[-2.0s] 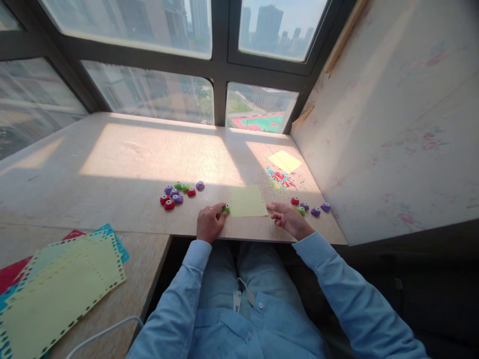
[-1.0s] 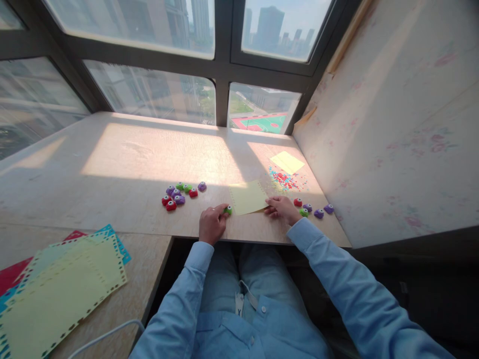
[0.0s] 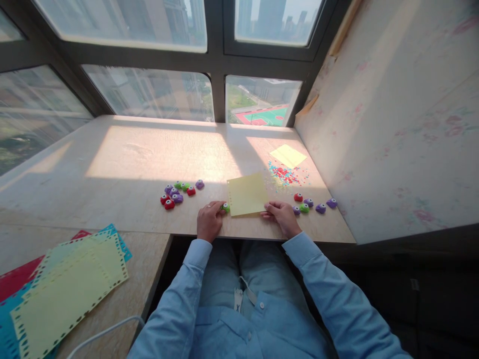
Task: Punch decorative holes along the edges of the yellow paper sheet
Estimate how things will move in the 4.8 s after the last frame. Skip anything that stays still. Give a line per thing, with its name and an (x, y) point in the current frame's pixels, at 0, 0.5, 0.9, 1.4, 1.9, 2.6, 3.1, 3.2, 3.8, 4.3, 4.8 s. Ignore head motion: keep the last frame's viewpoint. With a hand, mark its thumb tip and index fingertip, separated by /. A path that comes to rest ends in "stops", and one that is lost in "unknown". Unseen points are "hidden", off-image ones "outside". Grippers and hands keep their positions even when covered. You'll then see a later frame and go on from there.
left hand: (220, 210)/(226, 204) (221, 211)/(226, 203) (226, 210)/(226, 204) (224, 204)/(223, 201) (226, 206)/(227, 206) (228, 209)/(226, 204) (228, 210)/(225, 205) (228, 210)/(225, 206) (228, 210)/(225, 207) (226, 207)/(222, 203) (228, 197)/(216, 209)
right hand: (262, 205)/(265, 206) (261, 205)/(264, 207) (259, 205)/(262, 208) (253, 206)/(250, 198) (246, 209)/(243, 202) (247, 209)/(243, 202) (247, 209)/(243, 202) (247, 208)/(243, 202) (248, 209)/(242, 201) (256, 198)/(252, 192) (259, 195)/(256, 193)

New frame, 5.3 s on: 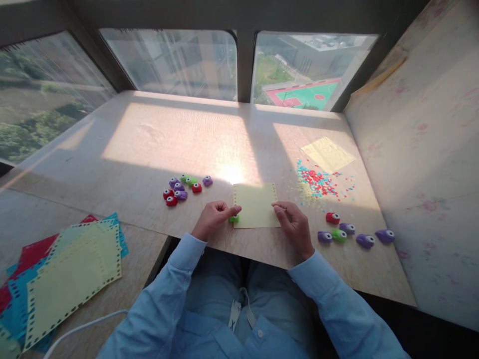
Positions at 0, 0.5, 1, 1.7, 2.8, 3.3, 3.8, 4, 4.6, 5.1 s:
green craft punch: (234, 218) (235, 219) (237, 219) (235, 218) (212, 206) (210, 203) (205, 206) (204, 209) (206, 211) (213, 211)
left hand: (242, 208)/(223, 217) (241, 211)/(229, 213) (239, 212)/(233, 211) (241, 212)/(234, 213) (218, 208)/(214, 203) (216, 205)/(211, 203) (209, 207)/(205, 206) (208, 209)/(205, 207) (208, 211)/(206, 209) (216, 213)/(212, 210)
right hand: (277, 209)/(273, 207) (278, 209)/(274, 208) (278, 209)/(273, 209) (273, 212)/(268, 213) (276, 211)/(271, 211) (275, 210)/(271, 211) (230, 221)/(228, 217) (228, 216)/(228, 218) (239, 209)/(237, 211) (319, 190)/(313, 190)

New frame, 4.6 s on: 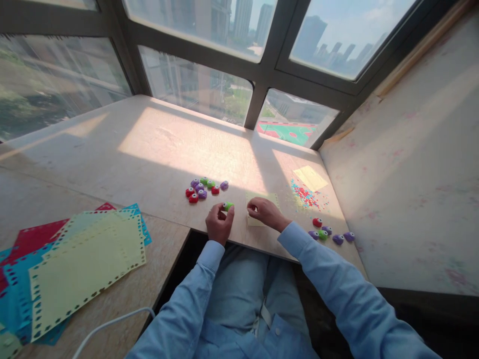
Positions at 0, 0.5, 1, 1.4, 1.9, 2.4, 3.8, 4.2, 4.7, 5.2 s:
green craft punch: (228, 207) (233, 209) (235, 208) (271, 220) (298, 219) (288, 217) (284, 215) stops
left hand: (232, 207)/(227, 207) (237, 210)/(231, 208) (239, 210)/(233, 208) (274, 223)/(267, 219) (287, 223)/(288, 217) (268, 222)/(265, 205) (267, 221)/(264, 210) stops
right hand: (252, 210)/(250, 211) (309, 200)/(305, 201) (309, 202)/(307, 202) (278, 228)/(270, 222) (297, 220)/(293, 217) (291, 219)/(284, 214) (289, 217)/(280, 211) (283, 216)/(281, 211) stops

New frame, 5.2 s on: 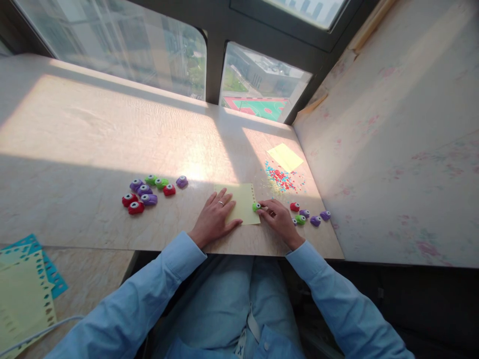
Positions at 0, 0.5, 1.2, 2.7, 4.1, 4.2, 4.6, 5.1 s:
green craft punch: (257, 207) (257, 209) (257, 209) (258, 210) (278, 198) (284, 199) (305, 195) (302, 202)
left hand: (241, 221)/(238, 206) (241, 220)/(237, 205) (241, 220)/(238, 205) (241, 220)/(238, 204) (240, 219)/(237, 205) (240, 219)/(238, 205) (239, 219)/(238, 205) (227, 200)/(230, 194)
right hand: (259, 210)/(256, 206) (258, 210)/(257, 206) (262, 210)/(263, 205) (257, 209)/(261, 202) (279, 202)/(276, 197) (285, 202)/(282, 197) (305, 198)/(301, 193) (305, 201)/(303, 197)

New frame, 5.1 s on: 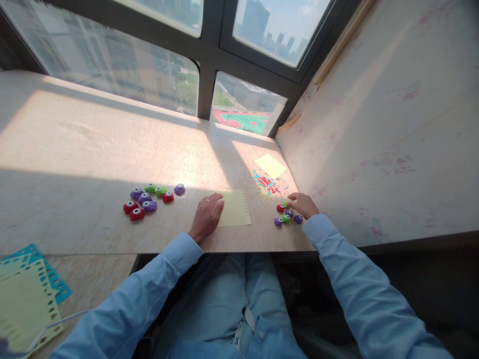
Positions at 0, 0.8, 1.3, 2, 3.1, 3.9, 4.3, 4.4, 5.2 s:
yellow paper sheet with punched edges: (232, 207) (232, 207) (232, 207) (232, 207) (241, 197) (247, 202) (247, 205) (246, 206) (244, 211)
red craft punch: (168, 197) (168, 197) (169, 199) (199, 215) (210, 219) (210, 220) (210, 219) (211, 219) hidden
left hand: (222, 203)/(224, 199) (206, 204)/(203, 196) (167, 199)/(169, 198) (195, 215)/(199, 214) (207, 221)/(211, 220) (208, 223)/(211, 220) (212, 221)/(215, 212) (215, 220)/(217, 212) (223, 218)/(225, 217)
right hand: (289, 203)/(287, 199) (246, 225)/(243, 222) (248, 227)/(245, 223) (249, 225)/(245, 222) (256, 206)/(254, 209) (260, 210)/(262, 210) (260, 213)/(261, 211) (260, 214)/(260, 212) (263, 220)/(260, 216)

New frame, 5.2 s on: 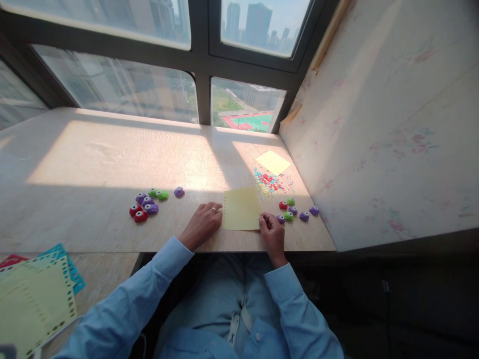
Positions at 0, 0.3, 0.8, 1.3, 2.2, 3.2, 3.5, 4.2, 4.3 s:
yellow paper sheet with punched edges: (242, 209) (241, 210) (240, 210) (241, 212) (236, 205) (228, 205) stops
left hand: (220, 217)/(222, 217) (219, 214)/(221, 215) (239, 189)/(238, 194) (264, 178)/(262, 176) (207, 223)/(209, 212) (209, 223)/(210, 214) (207, 214)/(205, 210) (210, 217)/(207, 218) (210, 215)/(207, 217)
right hand: (262, 218)/(259, 215) (262, 218)/(259, 215) (262, 219)/(258, 215) (262, 218)/(258, 214) (255, 213)/(252, 211) (246, 212)/(245, 209) (242, 213)/(241, 205) (231, 218)/(229, 210) (231, 218)/(229, 210)

